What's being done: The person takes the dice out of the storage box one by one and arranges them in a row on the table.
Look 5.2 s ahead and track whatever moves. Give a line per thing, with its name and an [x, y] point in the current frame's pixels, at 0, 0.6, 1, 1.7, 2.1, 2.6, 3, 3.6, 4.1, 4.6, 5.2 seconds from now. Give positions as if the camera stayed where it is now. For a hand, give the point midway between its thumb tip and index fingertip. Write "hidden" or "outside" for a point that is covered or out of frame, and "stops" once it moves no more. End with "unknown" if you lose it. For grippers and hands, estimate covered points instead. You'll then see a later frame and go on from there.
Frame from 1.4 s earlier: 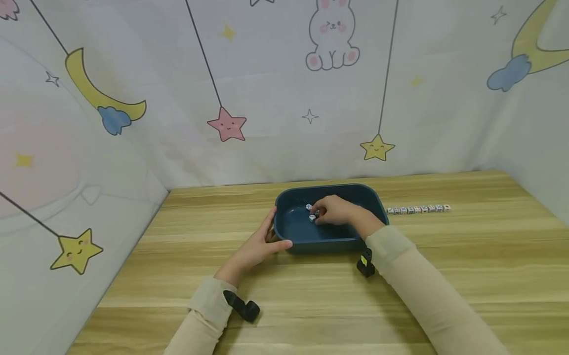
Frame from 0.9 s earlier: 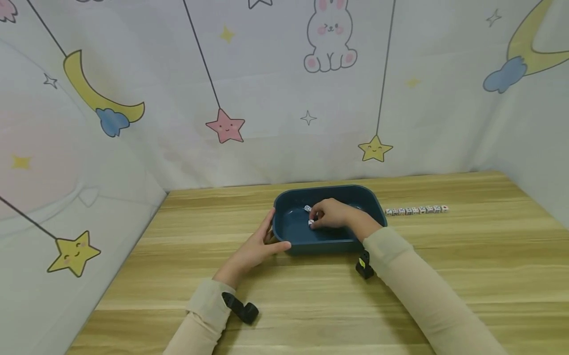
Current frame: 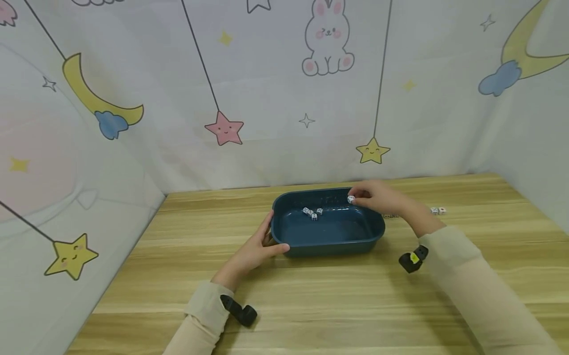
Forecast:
small white die: [351, 198] [401, 195] [436, 195] [451, 202] [450, 206] stops
right hand: [344, 199] [390, 195] [424, 194] [441, 201] [441, 205] [441, 208] [441, 208] [411, 185] [361, 195] [342, 222] [351, 234]

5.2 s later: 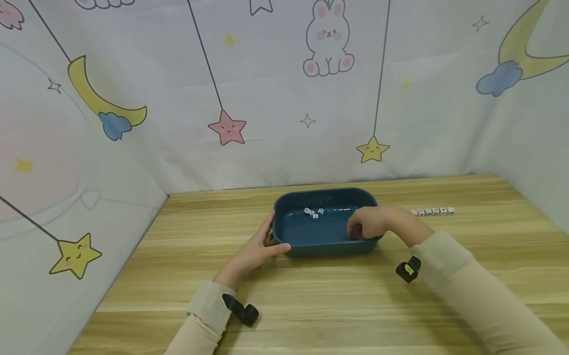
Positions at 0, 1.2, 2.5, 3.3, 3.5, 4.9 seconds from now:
small white die: hidden [327, 240] [403, 197] [455, 196] [457, 198] [456, 207]
right hand: [352, 233] [324, 238] [392, 199] [442, 195] [446, 199] [442, 186]

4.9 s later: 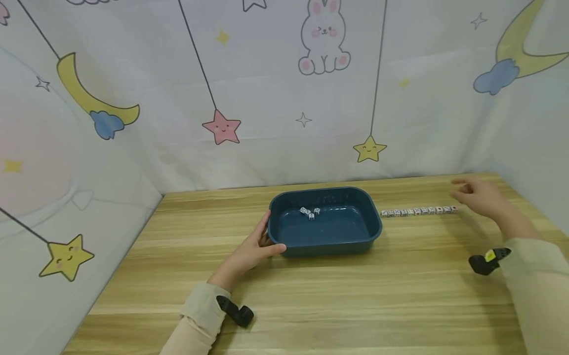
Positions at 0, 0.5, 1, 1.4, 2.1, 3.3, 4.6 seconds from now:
small white die: [311, 215] [311, 215] [311, 215] [311, 215] [311, 216] [312, 216] [440, 186]
right hand: [440, 186] [364, 176] [320, 194] [304, 207] [306, 215] [307, 217] [430, 184]

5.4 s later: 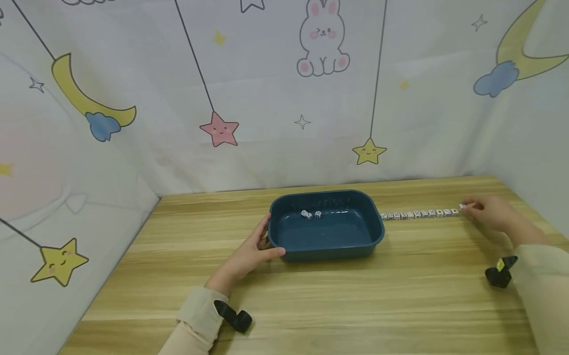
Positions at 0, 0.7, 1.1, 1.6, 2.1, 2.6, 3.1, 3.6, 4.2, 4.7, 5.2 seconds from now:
small white die: [317, 214] [317, 214] [317, 214] [317, 214] [317, 214] [317, 214] [318, 214] [320, 218] [325, 222] [337, 207] [388, 191]
right hand: [454, 205] [453, 209] [451, 202] [395, 180] [330, 191] [311, 208] [311, 214] [314, 219] [318, 223] [331, 209] [377, 195]

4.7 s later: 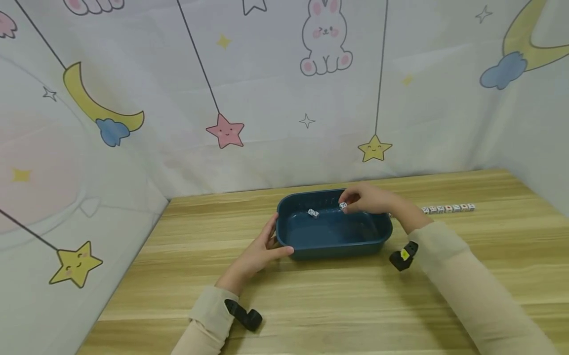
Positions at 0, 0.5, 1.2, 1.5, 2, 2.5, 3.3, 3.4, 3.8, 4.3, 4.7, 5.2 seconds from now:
small white die: [343, 205] [394, 188] [443, 192] [463, 190] [481, 198] [481, 202] stops
right hand: [337, 208] [383, 192] [431, 192] [452, 191] [469, 195] [470, 202] unknown

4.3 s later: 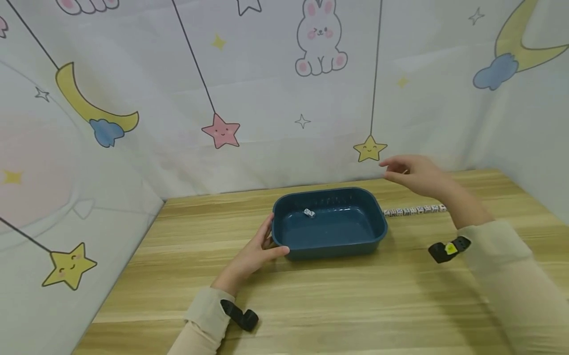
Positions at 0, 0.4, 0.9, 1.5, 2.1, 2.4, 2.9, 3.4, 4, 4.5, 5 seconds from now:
small white die: [311, 213] [311, 213] [311, 213] [312, 214] [311, 215] [311, 218] [316, 210] [355, 191] [417, 184] [465, 188] [477, 197]
right hand: [374, 172] [332, 186] [306, 202] [306, 213] [305, 216] [306, 219] [310, 211] [348, 193] [407, 183] [455, 187] [468, 196]

